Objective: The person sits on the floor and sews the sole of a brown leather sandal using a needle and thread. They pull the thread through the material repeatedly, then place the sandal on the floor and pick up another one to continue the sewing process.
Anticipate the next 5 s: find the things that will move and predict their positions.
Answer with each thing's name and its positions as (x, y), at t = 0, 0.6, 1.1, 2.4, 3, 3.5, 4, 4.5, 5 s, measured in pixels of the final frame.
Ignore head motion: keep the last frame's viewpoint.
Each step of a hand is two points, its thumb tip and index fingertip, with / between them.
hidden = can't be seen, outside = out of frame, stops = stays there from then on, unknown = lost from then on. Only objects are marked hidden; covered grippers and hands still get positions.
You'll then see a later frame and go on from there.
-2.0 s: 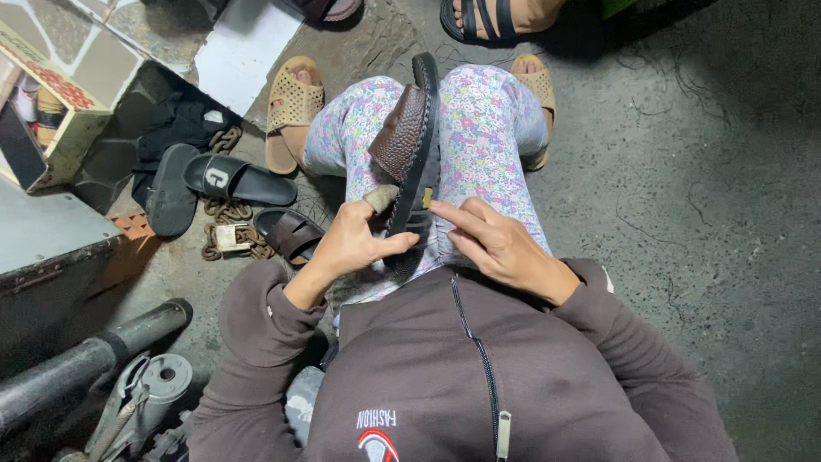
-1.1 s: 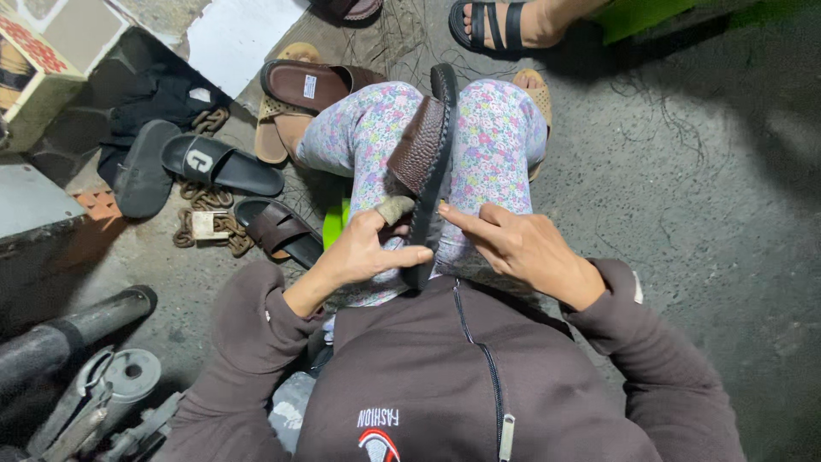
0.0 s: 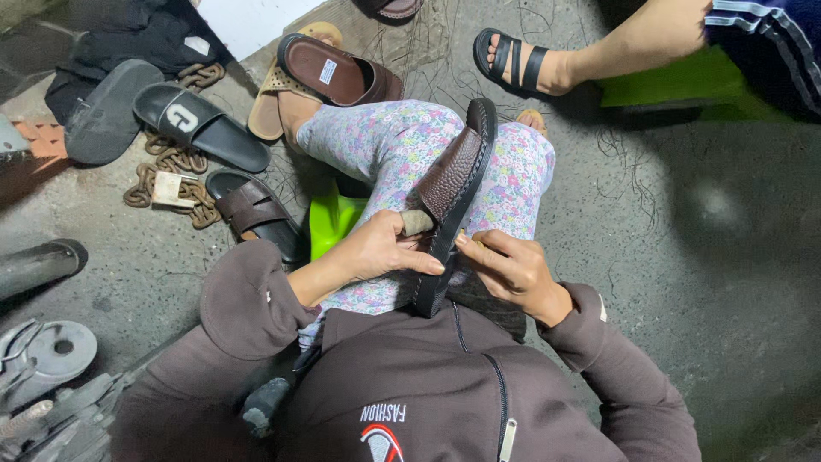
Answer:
brown leather sandal: (454, 195) (460, 199) (479, 214) (479, 216) (478, 218) (477, 218) (479, 218) (491, 216) (497, 217)
wooden-handled sewing awl: (476, 240) (473, 246) (483, 268) (488, 273) (488, 272) (492, 272) (490, 272) (495, 275) (517, 283)
dark sewing thread: hidden hidden (446, 265) (446, 276) (460, 277) (473, 278) (485, 278) (497, 279) (507, 280)
left hand: (462, 274)/(456, 242) (454, 272)/(444, 217) (428, 270)/(434, 260) (437, 280)/(443, 272) (441, 291)/(449, 289) (443, 265)/(458, 267) (446, 281)/(447, 286) (477, 270)/(482, 257) (492, 295)/(480, 254)
right hand: (475, 255)/(455, 242) (465, 258)/(458, 246) (481, 279)/(476, 272) (487, 282)/(483, 272) (490, 283)/(484, 273) (489, 283)/(482, 272) (488, 283)/(482, 272) (514, 287)/(493, 271) (541, 294)/(514, 275)

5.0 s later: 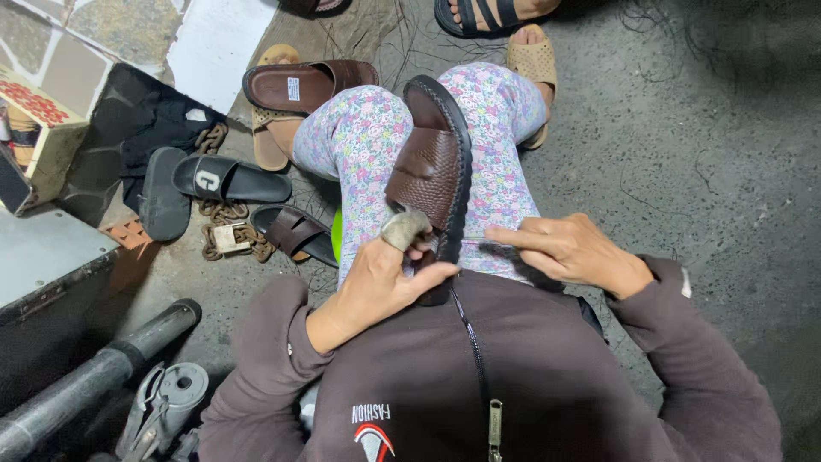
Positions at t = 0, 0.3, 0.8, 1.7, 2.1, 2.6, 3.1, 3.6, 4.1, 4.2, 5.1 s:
brown leather sandal: (431, 184) (425, 184) (426, 184) (423, 186) (425, 187) (409, 183) stops
wooden-handled sewing awl: (493, 239) (507, 235) (487, 245) (540, 229) (475, 238) (456, 238) (448, 239) (445, 239) (438, 236) (437, 236) (429, 234)
dark sewing thread: (472, 241) (475, 245) (467, 244) (488, 222) (462, 240) hidden hidden hidden hidden hidden hidden
left hand: (450, 263)/(429, 226) (451, 275)/(419, 222) (450, 272)/(420, 220) (426, 248)/(421, 242) (410, 252)/(393, 224) (440, 273)/(410, 239) (429, 270)/(406, 251) (438, 279)/(407, 260) (435, 281)/(388, 280) (435, 281)/(385, 282) (438, 280)/(397, 277)
right hand: (524, 241)/(485, 232) (508, 246)/(490, 229) (486, 251)/(471, 241) (545, 227)/(534, 199) (490, 251)/(464, 229) (471, 251)/(445, 232) (462, 250)/(433, 232) (461, 252)/(433, 234) (455, 247)/(429, 237) (454, 247)/(427, 238) (430, 245)/(419, 239)

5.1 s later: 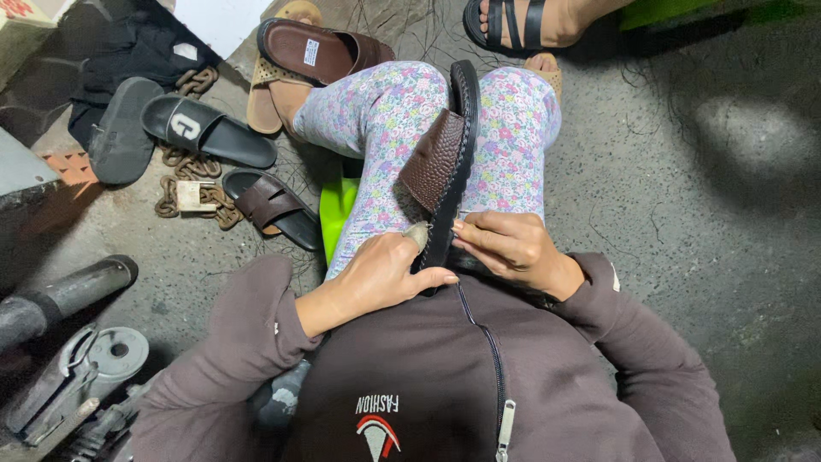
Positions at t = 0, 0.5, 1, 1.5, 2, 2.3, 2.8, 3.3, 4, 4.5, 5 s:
brown leather sandal: (440, 173) (455, 175) (454, 175) (455, 176) (454, 177) (452, 176) (453, 173) (454, 173) (460, 178) (467, 175) (452, 172)
wooden-handled sewing awl: (462, 227) (474, 235) (473, 234) (477, 234) (478, 234) (477, 233) (474, 234) (483, 228) (486, 237) (508, 238) (523, 249)
dark sewing thread: hidden (430, 238) (438, 240) (448, 233) hidden hidden hidden hidden hidden (494, 238) (495, 241)
left hand: (457, 275)/(410, 265) (414, 250)/(423, 245) (430, 269)/(437, 260) (434, 261)/(452, 259) (419, 242)/(421, 253) (417, 258)/(417, 269) (450, 253)/(450, 245) (452, 257)/(447, 236) (431, 271)/(433, 241) (470, 265)/(450, 215) (461, 266)/(440, 218)
right hand: (459, 238)/(451, 230) (473, 244)/(465, 234) (474, 244)/(467, 236) (475, 244)/(467, 235) (476, 244)/(468, 236) (476, 246)/(468, 237) (472, 247)/(467, 238) (482, 244)/(472, 237) (494, 250)/(481, 240) (537, 247)/(498, 232) (534, 258)/(508, 239)

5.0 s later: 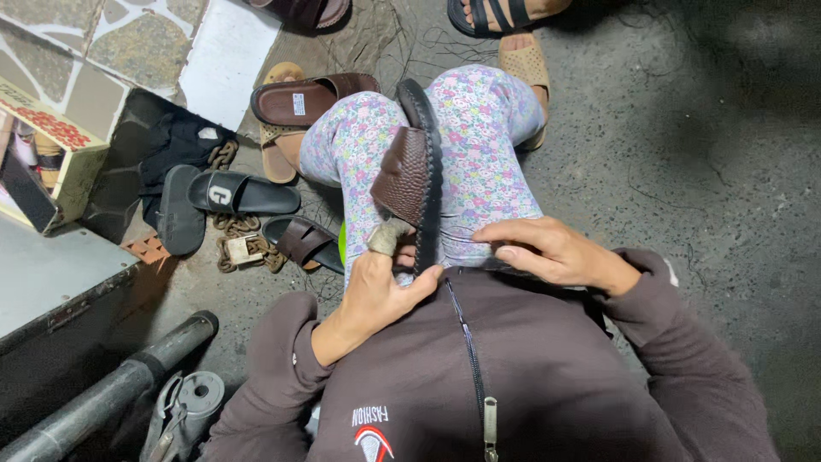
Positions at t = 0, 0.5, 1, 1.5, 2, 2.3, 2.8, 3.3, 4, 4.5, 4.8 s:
brown leather sandal: (409, 184) (408, 185) (410, 184) (423, 186) (420, 189) (421, 188) (434, 185) (434, 181) (409, 159) (417, 138) (420, 137)
wooden-handled sewing awl: (488, 241) (493, 234) (479, 243) (496, 235) (501, 256) (512, 241) (535, 202) (492, 230) (516, 140) (547, 115) (546, 109)
dark sewing thread: (458, 240) (461, 236) (448, 255) (461, 248) hidden hidden hidden hidden hidden hidden hidden
left hand: (439, 269)/(410, 228) (437, 267)/(412, 230) (442, 270)/(415, 231) (455, 270)/(419, 230) (454, 268)/(417, 216) (458, 274)/(421, 219) (467, 270)/(441, 221) (463, 270)/(446, 226) (332, 137)/(297, 109) (336, 142)/(323, 145) (339, 143)/(330, 139)
right hand: (501, 247)/(470, 235) (492, 242)/(479, 237) (462, 248)/(449, 241) (468, 235)/(466, 226) (472, 260)/(472, 266) (486, 248)/(488, 257) (508, 185)/(511, 189) (464, 245)/(486, 173) (494, 155)/(477, 115) (528, 117)/(523, 95) (525, 111)/(523, 93)

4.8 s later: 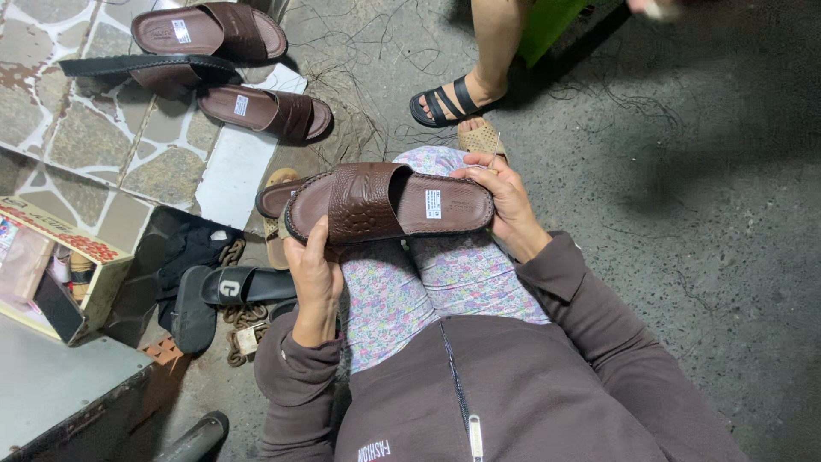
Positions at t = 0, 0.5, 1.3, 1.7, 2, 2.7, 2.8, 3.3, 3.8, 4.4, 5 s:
brown leather sandal: (390, 204) (387, 206) (384, 205) (385, 205) (385, 205) (400, 200) (400, 200) (400, 214) (321, 196) (253, 205) (267, 188)
wooden-handled sewing awl: (488, 168) (485, 168) (493, 170) (494, 169) (494, 170) (488, 175) (488, 178) (489, 185) (457, 187) (438, 211) (433, 212)
left hand: (323, 218)/(316, 215) (322, 220)/(316, 211) (313, 209)/(290, 192) (314, 214)/(283, 192) (310, 210)/(288, 193) (276, 215)/(304, 196) (275, 215)/(303, 196) (294, 218)/(300, 207) (213, 236)/(218, 234) (216, 254)/(218, 249) (218, 224)/(213, 217)
right hand: (470, 172)/(468, 159) (469, 171)/(466, 160) (468, 172)/(472, 152) (470, 170)/(473, 154) (470, 172)/(473, 155) (473, 176)/(472, 163) (473, 179)/(472, 166) (470, 188)/(468, 169) (442, 189)/(435, 161) (422, 219)/(412, 193) (417, 221)/(407, 197)

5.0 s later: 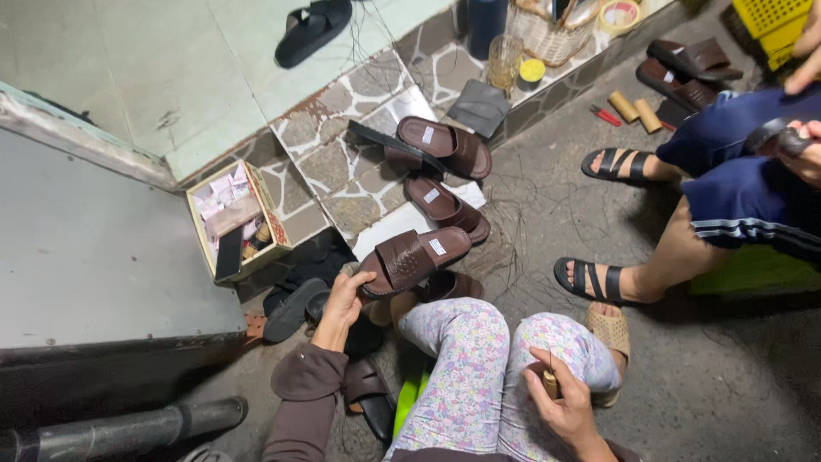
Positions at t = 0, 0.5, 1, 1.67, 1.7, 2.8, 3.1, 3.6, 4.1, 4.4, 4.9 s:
brown leather sandal: (412, 261) (322, 172) (337, 120) (337, 120) (337, 120) (337, 120) (337, 120) (337, 120) (337, 120) (337, 120) hidden
brown leather sandal: (448, 286) (448, 286) (435, 268) (430, 234) (432, 236) (508, 402) (551, 424) (550, 399) (562, 419) (542, 459) (541, 461)
wooden-handled sewing awl: (550, 380) (546, 377) (545, 372) (562, 369) (563, 369) (611, 380) (622, 373) (631, 345) (633, 365) (577, 392) (573, 397)
left hand: (374, 273)/(373, 265) (304, 208)/(299, 196) (414, 259)/(398, 254) (395, 233)/(381, 227) (393, 233)/(380, 226) (513, 292)/(513, 250) (564, 311)/(577, 289) (507, 324)/(516, 303) (529, 445)/(526, 414) outside/(504, 453) outside
right hand: (530, 377)/(534, 352) (527, 374)/(531, 349) (525, 368)/(529, 346) (537, 366)/(539, 344) (539, 366)/(541, 343) (549, 366)/(572, 340) (577, 346)/(613, 327) (604, 327)/(622, 314) (591, 349)/(616, 323) (549, 378)/(567, 350) (538, 388)/(555, 361)

